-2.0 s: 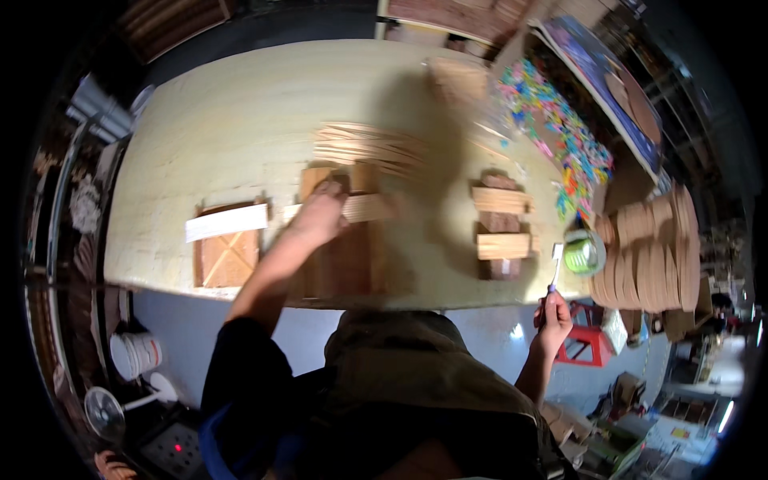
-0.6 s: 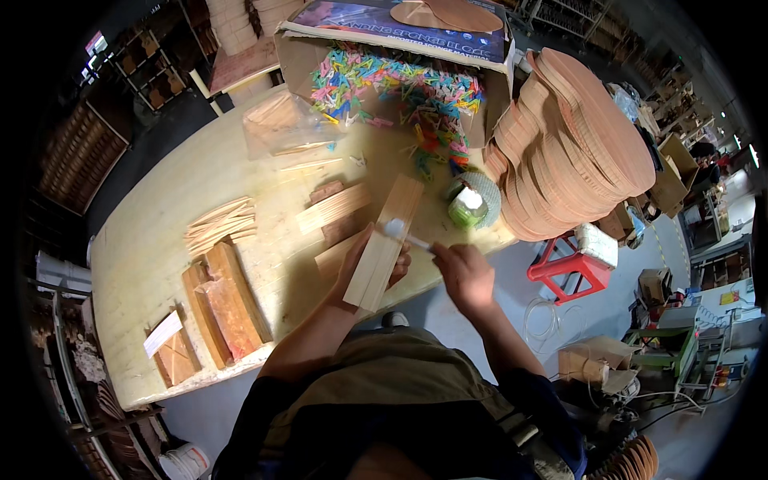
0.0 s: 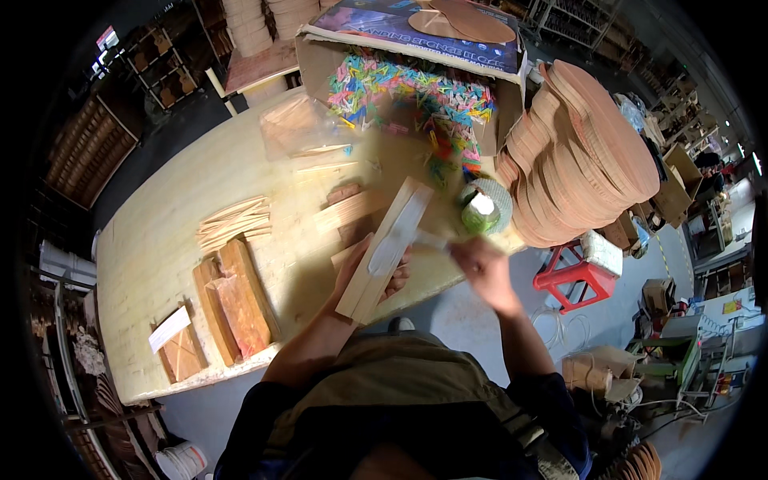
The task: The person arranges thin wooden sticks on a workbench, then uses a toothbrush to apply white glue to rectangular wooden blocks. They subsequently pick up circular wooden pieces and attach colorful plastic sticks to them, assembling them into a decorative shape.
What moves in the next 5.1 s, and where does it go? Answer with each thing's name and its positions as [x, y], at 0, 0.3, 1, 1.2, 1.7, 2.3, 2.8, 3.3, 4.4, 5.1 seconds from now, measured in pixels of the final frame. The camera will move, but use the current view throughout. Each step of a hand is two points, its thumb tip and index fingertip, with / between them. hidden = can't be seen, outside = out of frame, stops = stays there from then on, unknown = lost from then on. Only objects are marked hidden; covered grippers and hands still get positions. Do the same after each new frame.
purple and white toothbrush: [442, 244] [423, 246] [441, 218] [452, 203] [490, 206] [498, 220] [381, 298] [375, 280] [367, 249] [390, 207]
long bundle of wooden strips: [385, 250] [377, 254] [366, 263] [370, 263] [366, 263] [360, 264] [345, 247] [325, 247] [320, 250] [325, 261]
left hand: [373, 234]/[405, 243] [367, 239]/[398, 249] [356, 250]/[390, 258] [354, 252]/[391, 262] [348, 249]/[384, 259] [343, 247]/[374, 256] [340, 226]/[372, 228] [321, 224]/[353, 225] [315, 230]/[349, 232] [314, 243]/[353, 245]
right hand: [460, 255]/[454, 246] [444, 257]/[443, 249] [454, 232]/[452, 223] [458, 227]/[458, 217] [494, 225]/[494, 220] [499, 218]/[504, 223] [407, 297]/[402, 286] [398, 289]/[392, 281] [387, 267]/[382, 254] [398, 228]/[394, 215]

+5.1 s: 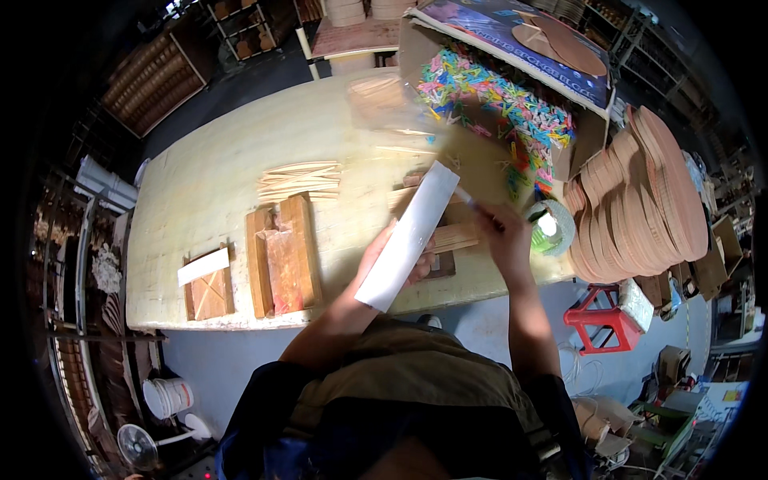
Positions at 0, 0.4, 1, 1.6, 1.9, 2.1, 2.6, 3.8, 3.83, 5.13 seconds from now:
purple and white toothbrush: [473, 203] [474, 206] [453, 226] [395, 269] [392, 280] [476, 241] [447, 226] [547, 256] [547, 253] [551, 241]
long bundle of wooden strips: [408, 236] [402, 236] [393, 238] [354, 221] [299, 225] [229, 261] [208, 296] stops
short bundle of wooden strips: [450, 238] [450, 238] [450, 238] [450, 238] [450, 238] [450, 238] [450, 238] [443, 241] [443, 240] [432, 243]
left hand: [392, 218]/[429, 230] [382, 221]/[420, 233] [370, 225]/[409, 235] [345, 201]/[383, 205] [294, 217]/[324, 204] [230, 264]/[244, 241] [209, 305]/[209, 292] [435, 256]/[432, 231] [434, 255]/[430, 232] [423, 255]/[423, 236]
right hand: [475, 225]/[475, 211] [477, 230]/[477, 219] [474, 235]/[473, 223] [420, 283]/[414, 272] [423, 288]/[417, 277] [479, 263]/[479, 250] [456, 249]/[451, 237] [543, 277]/[541, 268] [540, 276]/[539, 268] [546, 256]/[546, 254]

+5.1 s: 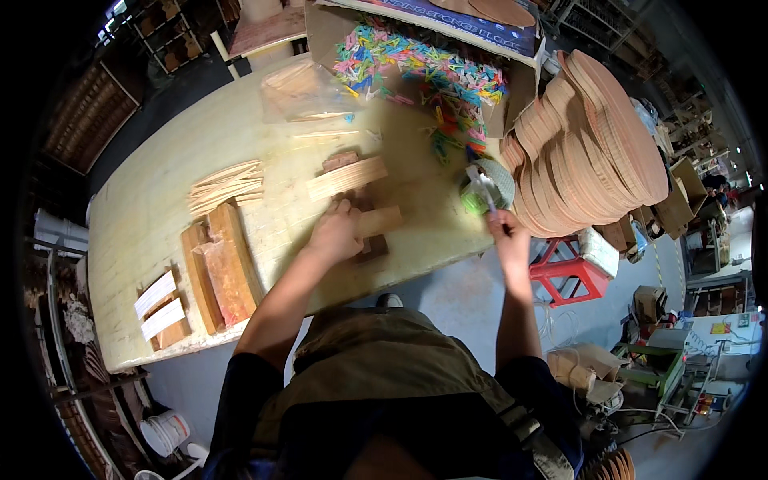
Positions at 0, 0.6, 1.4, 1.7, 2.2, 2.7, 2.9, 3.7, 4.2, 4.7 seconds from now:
purple and white toothbrush: [490, 202] [419, 205] [416, 202] [420, 198] [419, 187] [417, 192] [412, 192] [430, 196] [415, 196] [470, 196]
left hand: [356, 239]/[353, 220] [318, 236]/[309, 217] [315, 239]/[314, 241] [313, 234]/[312, 236] [316, 222]/[316, 221] [347, 235]/[336, 210] [365, 250]/[361, 219] [364, 247]/[363, 220] stops
right hand: [486, 218]/[487, 216] [407, 222]/[409, 224] [402, 222]/[405, 227] [402, 220]/[404, 222] [402, 208]/[403, 207] [403, 211]/[406, 213] [401, 211]/[405, 214] [419, 209]/[415, 210] [406, 213]/[416, 205] [463, 212]/[463, 211]

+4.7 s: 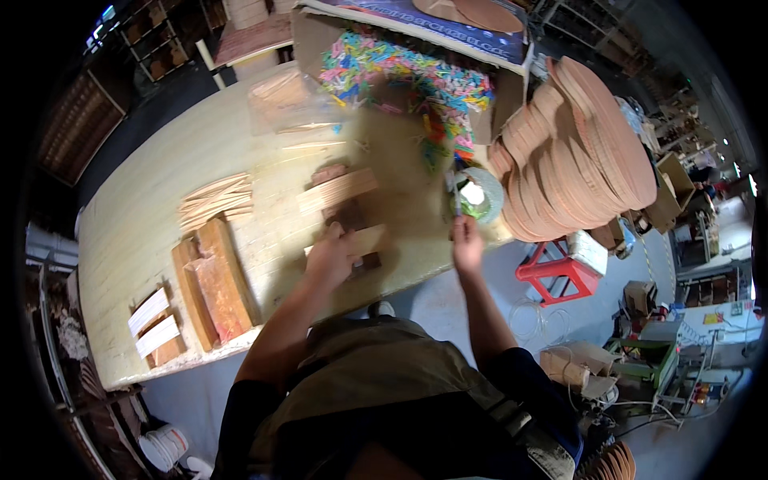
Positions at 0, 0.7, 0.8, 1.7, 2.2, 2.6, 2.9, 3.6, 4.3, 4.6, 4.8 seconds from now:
purple and white toothbrush: [457, 204] [486, 210] [491, 216] [394, 261] [412, 201] [402, 208] [404, 204] [357, 287] [340, 277] [345, 267] [347, 254]
short bundle of wooden strips: [349, 245] [364, 231] [363, 233] [356, 235] [352, 245] [337, 246] [333, 245] [313, 225] [314, 229] [316, 233] [316, 239]
left hand: [352, 259]/[349, 238] [359, 217]/[372, 224] [355, 216]/[376, 225] [343, 219]/[376, 223] [335, 226]/[368, 231] [323, 230]/[357, 235] [319, 228]/[352, 235] [297, 212]/[332, 213] [295, 216]/[331, 214] [296, 217]/[332, 217] [299, 226]/[336, 227]
right hand: [451, 220]/[450, 219] [486, 208]/[490, 209] [493, 214]/[493, 216] [421, 260]/[419, 250] [427, 226]/[426, 216] [414, 236]/[414, 224] [420, 228]/[420, 217] [388, 280]/[384, 272] [369, 276]/[364, 269] [367, 273]/[361, 264] [372, 258]/[368, 247]

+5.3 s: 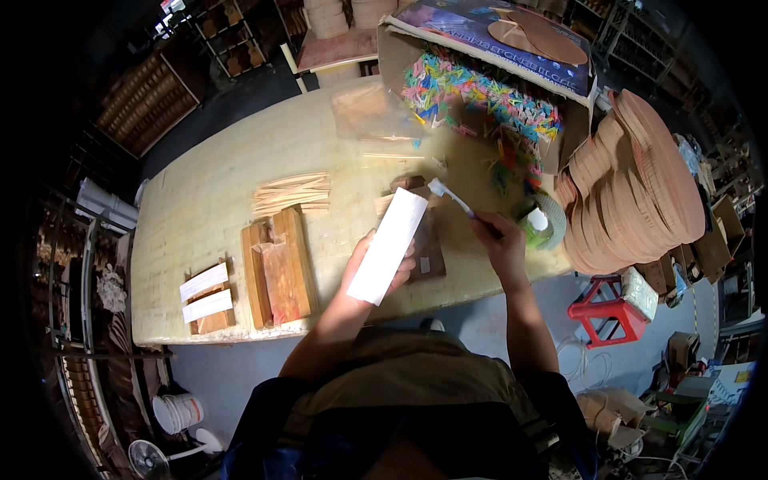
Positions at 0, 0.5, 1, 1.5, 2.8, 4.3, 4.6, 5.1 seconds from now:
purple and white toothbrush: [463, 206] [425, 226] [388, 283] [440, 213] [472, 243] [464, 214] [457, 209] [453, 209]
short bundle of wooden strips: [388, 246] [379, 243] [365, 235] [371, 247] [275, 249] [269, 251] stops
short bundle of wooden strips: [390, 203] [390, 203] [390, 203] [390, 203] [390, 203] [420, 235] stops
left hand: [371, 228]/[409, 236] [365, 225]/[401, 232] [351, 219]/[386, 222] [358, 229]/[393, 236] [275, 272]/[270, 263] [419, 256]/[420, 230] stops
right hand: [472, 230]/[472, 220] [448, 249]/[447, 237] [417, 285]/[414, 275] [448, 240]/[448, 228] [476, 259]/[472, 251] [450, 225]/[461, 221] [449, 221]/[457, 216] [447, 222]/[453, 218]

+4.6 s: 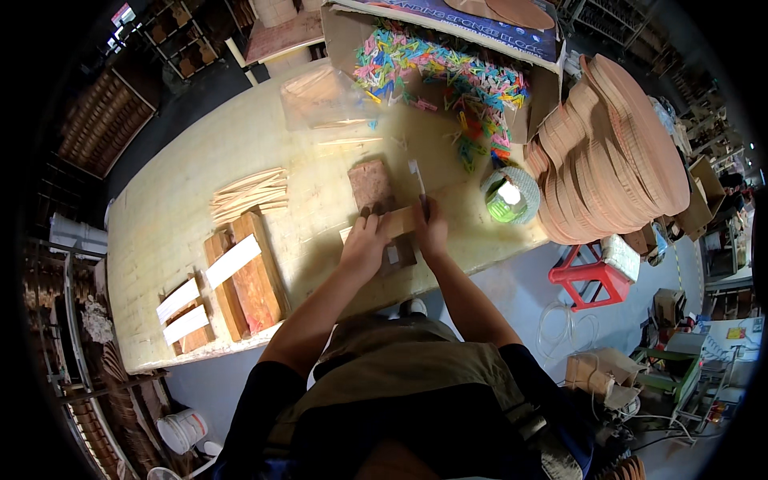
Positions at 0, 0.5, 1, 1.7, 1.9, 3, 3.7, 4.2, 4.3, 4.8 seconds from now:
purple and white toothbrush: [421, 192] [418, 192] [510, 205] [522, 206] [518, 205] [442, 207] [439, 173] [388, 231] stops
short bundle of wooden strips: [384, 226] [383, 230] [387, 226] [386, 224] [387, 223] [373, 234] [395, 267] [340, 214] stops
left hand: [384, 241]/[387, 215] [384, 243]/[384, 217] [382, 240]/[378, 227] [385, 233]/[380, 215] [385, 232]/[379, 213] [358, 227]/[394, 236] [381, 256]/[417, 263] [309, 213]/[356, 197] [308, 217]/[355, 201] [311, 218]/[349, 197]
right hand: [414, 206]/[422, 199] [412, 207]/[418, 201] [512, 218]/[511, 213] [529, 211]/[530, 212] [521, 207]/[528, 210] [438, 228]/[436, 223] [423, 204]/[414, 203] [368, 271]/[374, 284] [361, 270]/[367, 285] [352, 282]/[359, 285]

